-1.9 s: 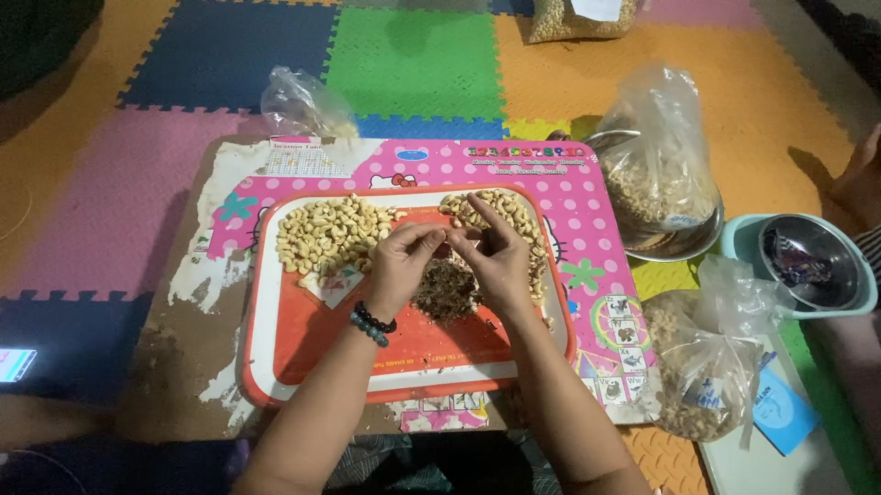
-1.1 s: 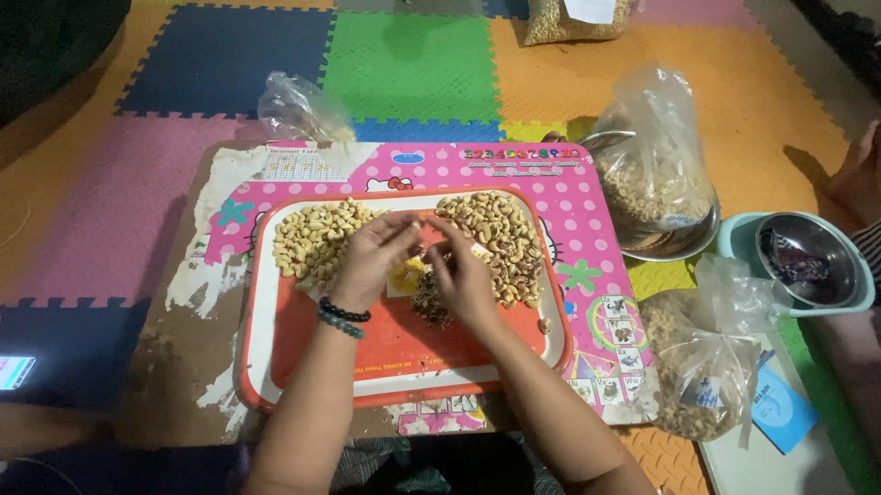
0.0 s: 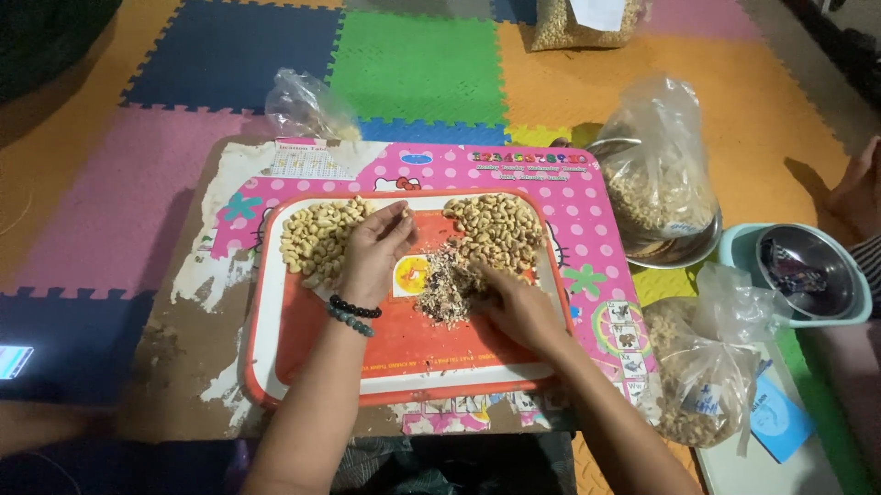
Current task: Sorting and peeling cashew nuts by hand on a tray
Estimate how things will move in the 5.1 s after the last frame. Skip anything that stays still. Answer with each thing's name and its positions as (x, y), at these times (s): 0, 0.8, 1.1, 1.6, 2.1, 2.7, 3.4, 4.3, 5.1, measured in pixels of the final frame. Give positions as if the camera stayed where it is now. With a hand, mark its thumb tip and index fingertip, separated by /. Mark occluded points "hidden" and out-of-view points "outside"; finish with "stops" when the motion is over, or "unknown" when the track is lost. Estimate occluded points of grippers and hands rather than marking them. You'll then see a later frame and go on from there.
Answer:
cashew nut: hidden (458, 242) (431, 217) (443, 218) (445, 225) stops
left hand: (409, 219)/(405, 204) (460, 255)/(452, 242) (431, 225)/(432, 213) (438, 233)/(440, 219) (440, 234)/(441, 221) (445, 236)/(445, 221) (444, 236)/(445, 224) stops
right hand: (483, 310)/(475, 264) (471, 236)/(470, 217) (476, 227)/(470, 213) (457, 239)/(455, 214) (454, 247)/(453, 219) (450, 248)/(451, 218) (452, 248)/(450, 220) stops

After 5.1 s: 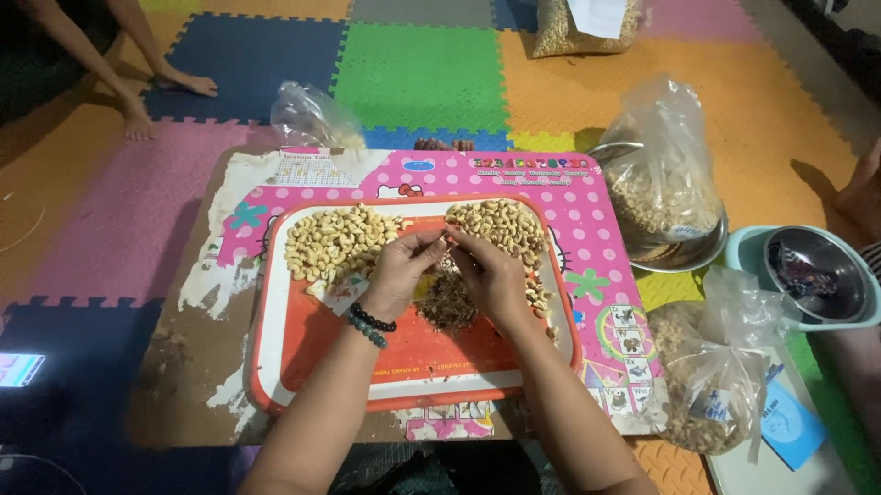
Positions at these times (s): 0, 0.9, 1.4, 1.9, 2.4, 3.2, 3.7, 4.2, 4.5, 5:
left hand: (447, 239)/(445, 233) (451, 241)/(445, 226) (446, 242)/(444, 234) (434, 229)/(442, 240) (371, 209)/(370, 208) (394, 236)/(400, 226) (439, 236)/(437, 224) (445, 235)/(448, 218) stops
right hand: (455, 251)/(449, 230) (453, 249)/(448, 223) (463, 244)/(452, 231) (454, 248)/(449, 229) (496, 235)/(503, 206) (473, 248)/(478, 209) (468, 248)/(469, 217) (462, 242)/(456, 219) (453, 246)/(450, 222) (456, 243)/(452, 231)

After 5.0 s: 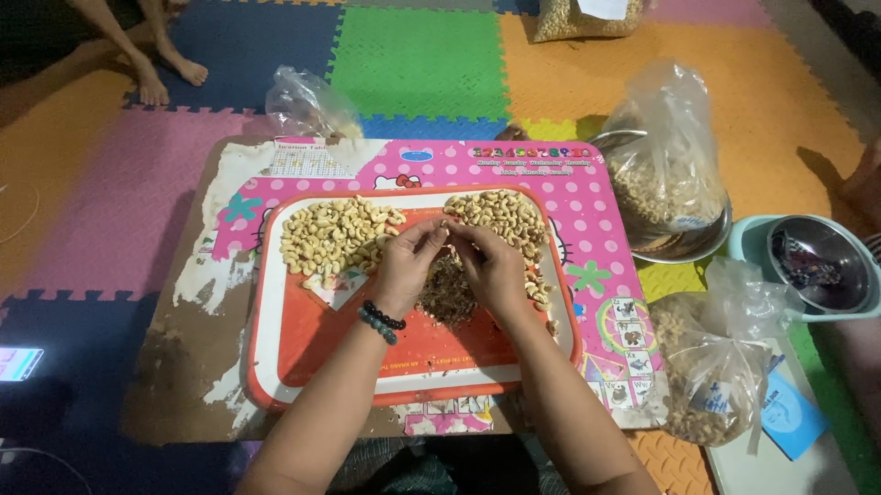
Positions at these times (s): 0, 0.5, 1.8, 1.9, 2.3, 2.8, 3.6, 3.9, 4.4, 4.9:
left hand: (445, 231)/(449, 221) (448, 230)/(450, 222) (445, 233)/(447, 221) (444, 233)/(445, 222) (432, 223)/(435, 215) (440, 234)/(436, 225) (436, 242)/(430, 233) stops

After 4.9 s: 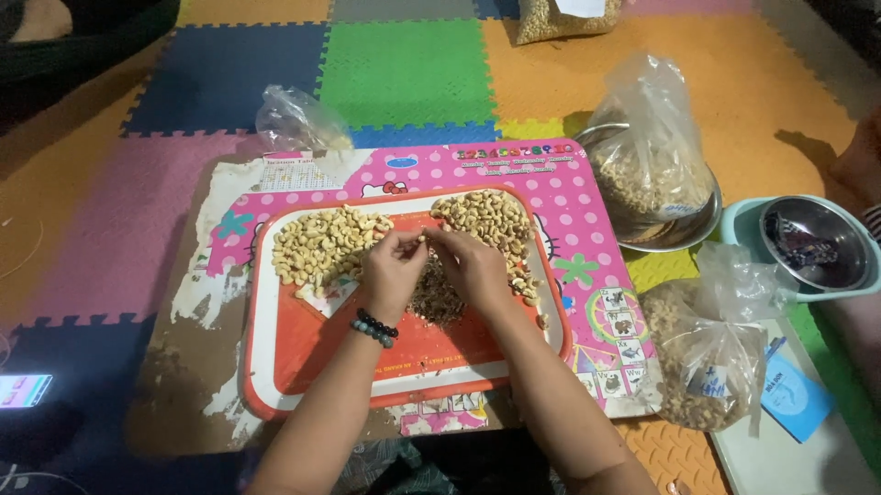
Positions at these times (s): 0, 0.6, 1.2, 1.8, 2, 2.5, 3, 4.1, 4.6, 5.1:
left hand: (424, 247)/(420, 236) (426, 246)/(419, 238) (419, 234)/(410, 233) (436, 250)/(447, 242) (435, 246)/(441, 240) (433, 238)/(436, 229) (435, 243)/(439, 237) (428, 238)/(432, 237) (428, 237)/(430, 238) (431, 240)/(438, 243)
right hand: (435, 246)/(430, 236) (436, 246)/(429, 235) (459, 230)/(458, 219) (476, 223)/(478, 206) (468, 226)/(478, 199) (440, 248)/(443, 231) (446, 249)/(447, 242) (438, 252)/(444, 235) (431, 255)/(438, 236) (440, 248)/(443, 243)

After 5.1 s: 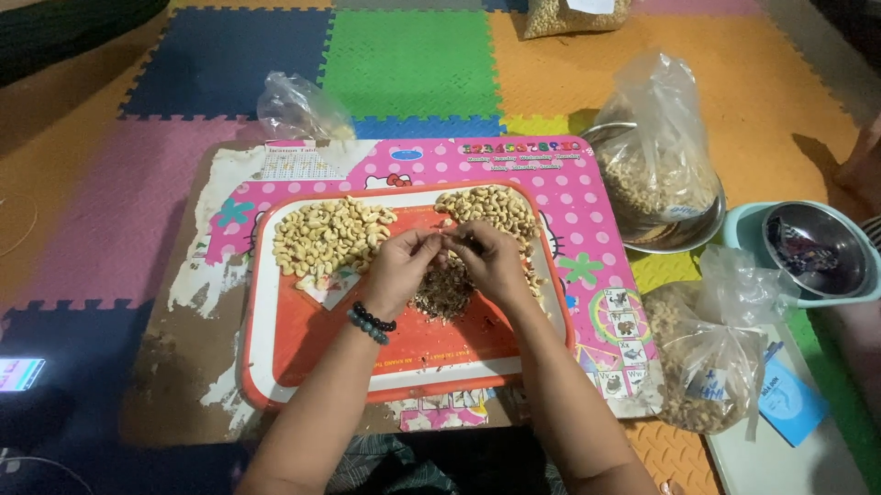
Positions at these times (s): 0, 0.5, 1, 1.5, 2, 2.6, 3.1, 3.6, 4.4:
small thin peeling knife: (463, 241) (462, 235) (465, 237) (470, 291) (469, 275) hidden hidden hidden hidden
left hand: (438, 233)/(445, 237) (450, 233)/(456, 236) (456, 239)/(455, 247) (458, 239)/(450, 234) (453, 246)/(451, 249) (449, 238)/(446, 229) (450, 235)/(453, 237) (436, 232)/(440, 224) (436, 235)/(437, 212)
right hand: (447, 242)/(451, 237) (445, 240)/(444, 235) (459, 234)/(452, 228) (469, 217)/(453, 228) (453, 230)/(456, 231) (440, 239)/(451, 223) (451, 228)/(451, 222) (447, 232)/(449, 218) (444, 238)/(452, 227)

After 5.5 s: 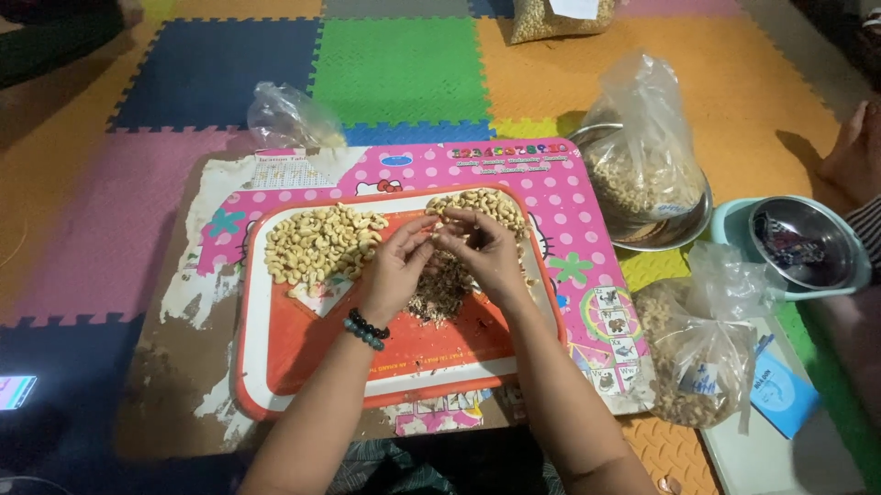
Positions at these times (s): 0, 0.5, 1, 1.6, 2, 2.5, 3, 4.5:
left hand: (429, 243)/(434, 215) (421, 245)/(424, 229) (423, 240)/(425, 238) (416, 237)/(419, 233) (374, 224)/(367, 208) (429, 268)/(430, 256) (425, 246)/(423, 242) (428, 238)/(422, 234)
right hand: (434, 239)/(443, 211) (426, 246)/(432, 225) (434, 245)/(433, 233) (438, 239)/(440, 232) (465, 249)/(465, 230) (449, 261)/(441, 240) (432, 252)/(433, 216) (435, 243)/(431, 233)

